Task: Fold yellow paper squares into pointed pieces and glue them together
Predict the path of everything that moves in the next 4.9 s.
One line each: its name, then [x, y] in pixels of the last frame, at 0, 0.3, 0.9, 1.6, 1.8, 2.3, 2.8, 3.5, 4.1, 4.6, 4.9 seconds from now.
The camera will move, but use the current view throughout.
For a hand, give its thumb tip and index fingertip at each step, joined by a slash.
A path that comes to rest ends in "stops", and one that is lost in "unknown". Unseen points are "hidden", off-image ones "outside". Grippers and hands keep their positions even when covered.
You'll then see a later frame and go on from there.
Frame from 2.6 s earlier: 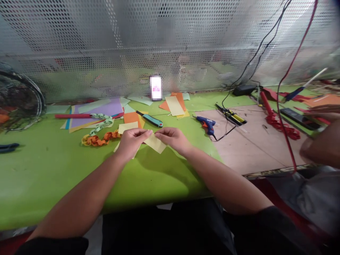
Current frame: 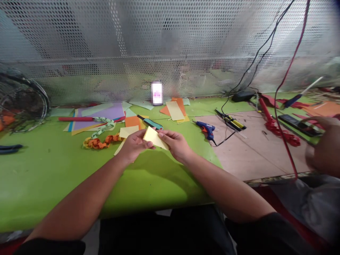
pale yellow creased paper square: [155, 139] [155, 139] [153, 140] [150, 143] [158, 151] [162, 155] stops
left hand: [153, 144]/[154, 130] [151, 145]/[153, 131] [151, 136]/[151, 130] [151, 136]/[148, 135] [154, 143]/[148, 135] [156, 162]/[162, 157] [157, 165]/[159, 154] [157, 165]/[161, 149] [157, 165]/[159, 151] [156, 165]/[159, 153] [156, 165]/[160, 154]
right hand: [159, 134]/[157, 133] [158, 135]/[156, 135] [157, 136]/[155, 134] [158, 137]/[158, 142] [158, 142]/[159, 141] [167, 147]/[164, 146] [166, 149]/[162, 148] [166, 151]/[160, 151] stops

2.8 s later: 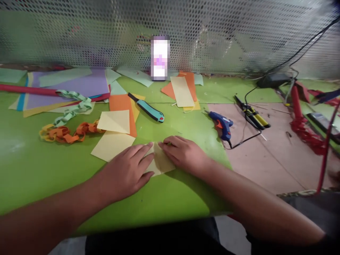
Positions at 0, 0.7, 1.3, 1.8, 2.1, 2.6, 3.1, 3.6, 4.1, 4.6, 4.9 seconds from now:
left hand: [152, 173]/[155, 156] [152, 173]/[159, 151] [151, 172]/[155, 151] [150, 172]/[155, 155] [150, 171]/[157, 156] [150, 170]/[157, 154] [150, 171]/[159, 155] [149, 171]/[157, 155] [150, 170]/[156, 156] [150, 171]/[157, 156] [150, 165]/[157, 155]
right hand: [165, 151]/[160, 147] [166, 154]/[157, 152] [165, 156]/[158, 152] [165, 156]/[157, 151] [165, 156]/[157, 151] [163, 156]/[157, 151] [161, 155]/[155, 146] [164, 152]/[159, 147] [166, 155]/[160, 149] [174, 157]/[180, 161] [164, 152]/[168, 149]

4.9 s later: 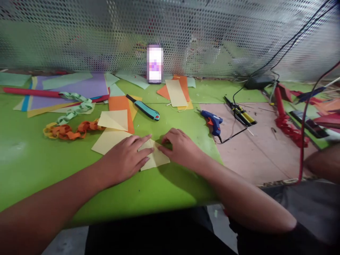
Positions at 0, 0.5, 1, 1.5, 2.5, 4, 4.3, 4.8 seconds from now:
pale yellow creased paper square: [155, 155] [153, 155] [151, 171] [149, 146] [148, 146] [145, 146] [144, 145] [143, 145]
left hand: [147, 159]/[153, 149] [148, 156]/[153, 150] [148, 161]/[147, 159] [144, 148]/[138, 149] [138, 158]/[144, 155] [131, 178]/[144, 164] [134, 173]/[143, 163] [138, 174]/[143, 161]
right hand: [160, 146]/[164, 144] [160, 148]/[161, 148] [155, 157]/[149, 156] [153, 170]/[149, 155] [153, 158]/[152, 159] [158, 160]/[154, 160] [155, 154]/[154, 155] [151, 149]/[150, 150]

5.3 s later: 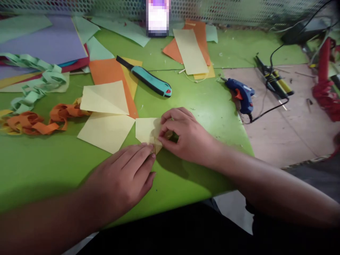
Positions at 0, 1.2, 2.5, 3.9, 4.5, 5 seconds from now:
pale yellow creased paper square: [151, 133] [152, 132] [155, 132] [154, 133] [152, 136] [153, 141]
left hand: [151, 172]/[156, 156] [150, 174]/[158, 155] [149, 172]/[163, 151] [153, 200]/[159, 152] [157, 187]/[158, 150] [155, 178]/[155, 151]
right hand: [162, 135]/[164, 138] [164, 135]/[163, 137] [175, 158]/[168, 161] [168, 161]/[165, 142] [168, 134]/[169, 131] [148, 138]/[135, 135]

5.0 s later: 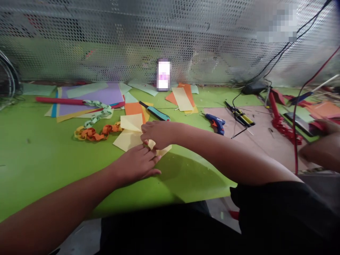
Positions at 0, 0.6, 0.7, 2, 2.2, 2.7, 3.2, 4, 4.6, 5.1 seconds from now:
pale yellow creased paper square: [159, 148] [169, 148] [171, 142] [164, 147] [163, 148] [161, 150] [162, 150] [164, 149] [165, 148] [167, 147]
left hand: [159, 172]/[160, 155] [154, 150]/[150, 138] [158, 136]/[151, 121] [164, 134]/[162, 133] [163, 133]/[161, 133] [161, 132]/[160, 132] [163, 136]/[162, 133] [166, 137]/[164, 135] stops
right hand: [156, 146]/[148, 144] [163, 141]/[162, 141] [170, 130]/[168, 129] [173, 144]/[167, 139] [172, 146]/[165, 138] [171, 155]/[161, 139] [168, 145]/[167, 138] [169, 140]/[167, 140] [172, 140]/[171, 140] [174, 139]/[172, 140]

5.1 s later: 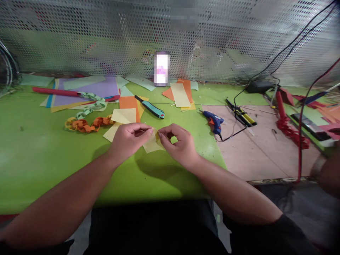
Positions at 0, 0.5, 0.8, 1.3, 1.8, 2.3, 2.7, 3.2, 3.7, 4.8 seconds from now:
pale yellow creased paper square: [154, 142] [149, 143] [147, 143] [146, 142] [149, 144] [150, 150] [152, 148] stops
left hand: [154, 132]/[154, 130] [150, 126]/[149, 127] [149, 125]/[148, 126] [150, 125]/[149, 126] [152, 129]/[150, 127] [155, 134]/[153, 133] [152, 127]/[153, 130] [155, 131]/[154, 132] [155, 132]/[154, 130] [154, 130]/[151, 129]
right hand: [161, 134]/[160, 135] [159, 142]/[150, 133] [157, 144]/[148, 134] [155, 145]/[149, 133] [161, 131]/[159, 138] [153, 141]/[154, 141] stops

